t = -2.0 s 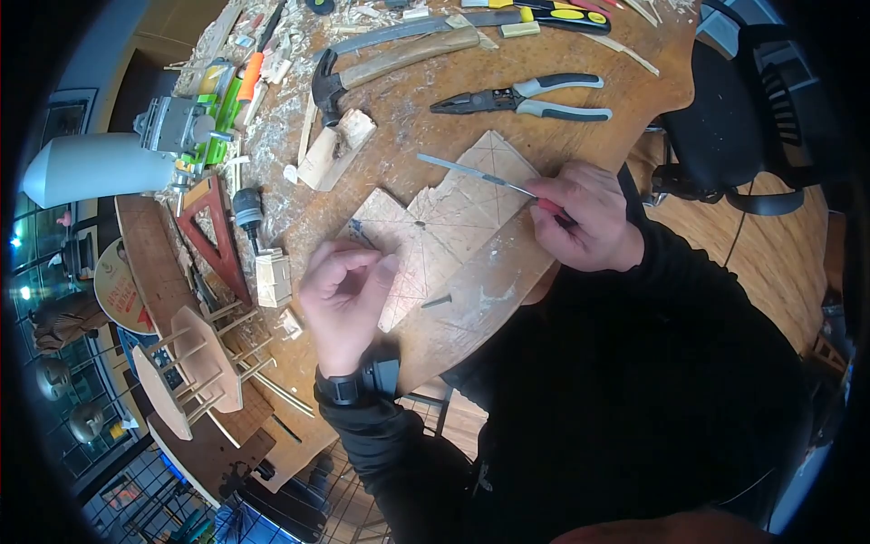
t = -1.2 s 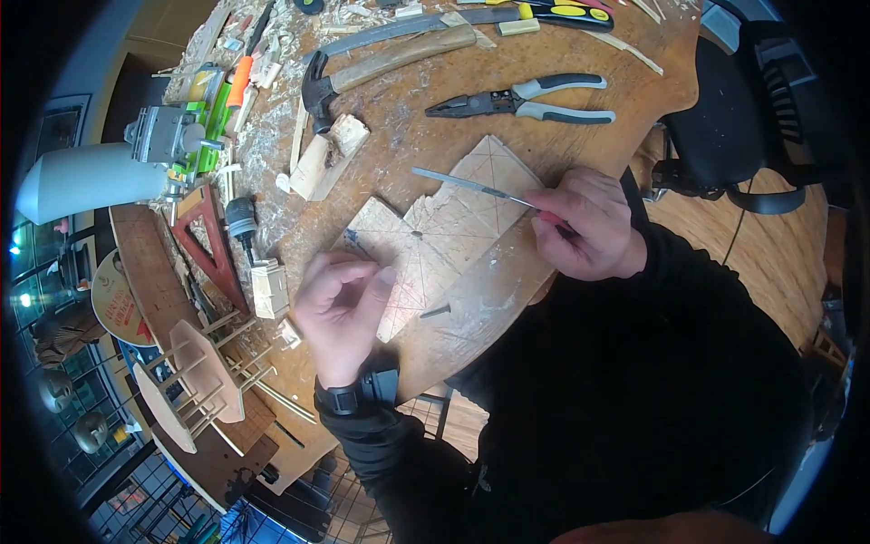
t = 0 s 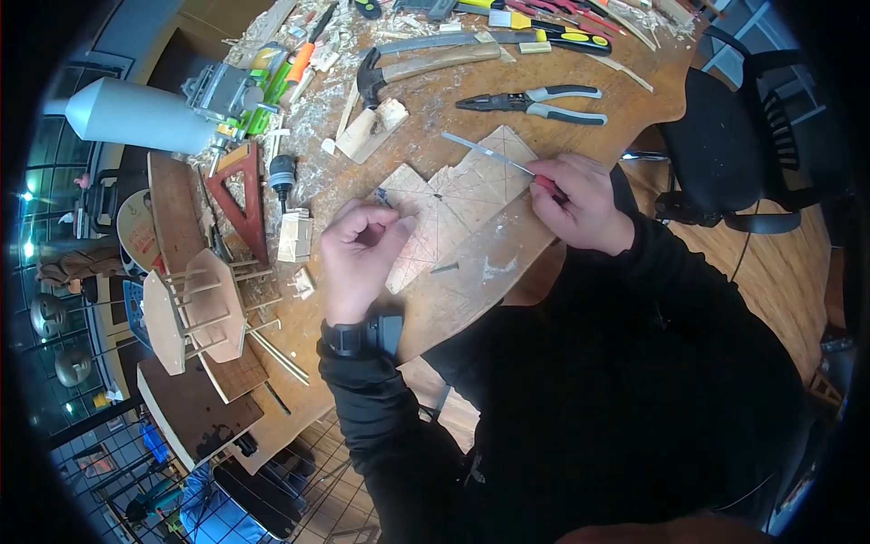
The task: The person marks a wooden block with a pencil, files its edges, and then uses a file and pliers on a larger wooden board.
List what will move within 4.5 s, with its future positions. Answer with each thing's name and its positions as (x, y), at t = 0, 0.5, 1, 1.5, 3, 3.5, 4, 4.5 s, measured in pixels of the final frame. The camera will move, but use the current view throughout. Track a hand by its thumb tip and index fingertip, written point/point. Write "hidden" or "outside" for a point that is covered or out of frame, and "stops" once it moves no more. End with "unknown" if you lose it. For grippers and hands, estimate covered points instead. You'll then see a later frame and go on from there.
small flat file with red handle: (508, 162) (510, 161) (510, 162) (510, 138) (467, 121) stops
right hand: (538, 185)/(534, 172) (538, 186)/(533, 173) (536, 188)/(532, 172) (539, 165)/(531, 148) (602, 125)/(594, 114) (588, 127)/(585, 120) (506, 213)/(501, 204) (474, 353)/(466, 346)

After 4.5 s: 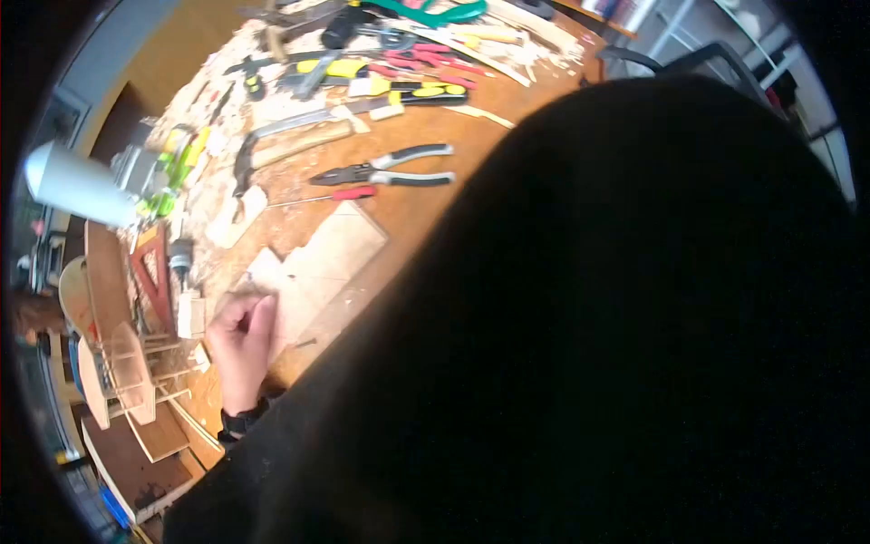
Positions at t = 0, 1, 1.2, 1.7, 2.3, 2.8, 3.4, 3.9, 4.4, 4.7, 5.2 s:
left hand: (268, 310)/(268, 312) (270, 302)/(268, 303) (268, 302)/(263, 308) (263, 306)/(259, 307) (271, 297)/(272, 302) (271, 301)/(263, 304) (265, 294)/(262, 304) (308, 380)/(297, 363) (352, 401)/(342, 387) (342, 404)/(335, 393) (201, 468)/(198, 464)
right hand: (307, 422)/(301, 415) (317, 399)/(302, 388) (318, 399)/(303, 388) (319, 409)/(299, 396) (295, 429)/(271, 416) (313, 293)/(304, 284) (337, 272)/(334, 265) (353, 269)/(349, 263) (305, 351)/(294, 309) (349, 261)/(346, 254) (337, 271)/(335, 267)

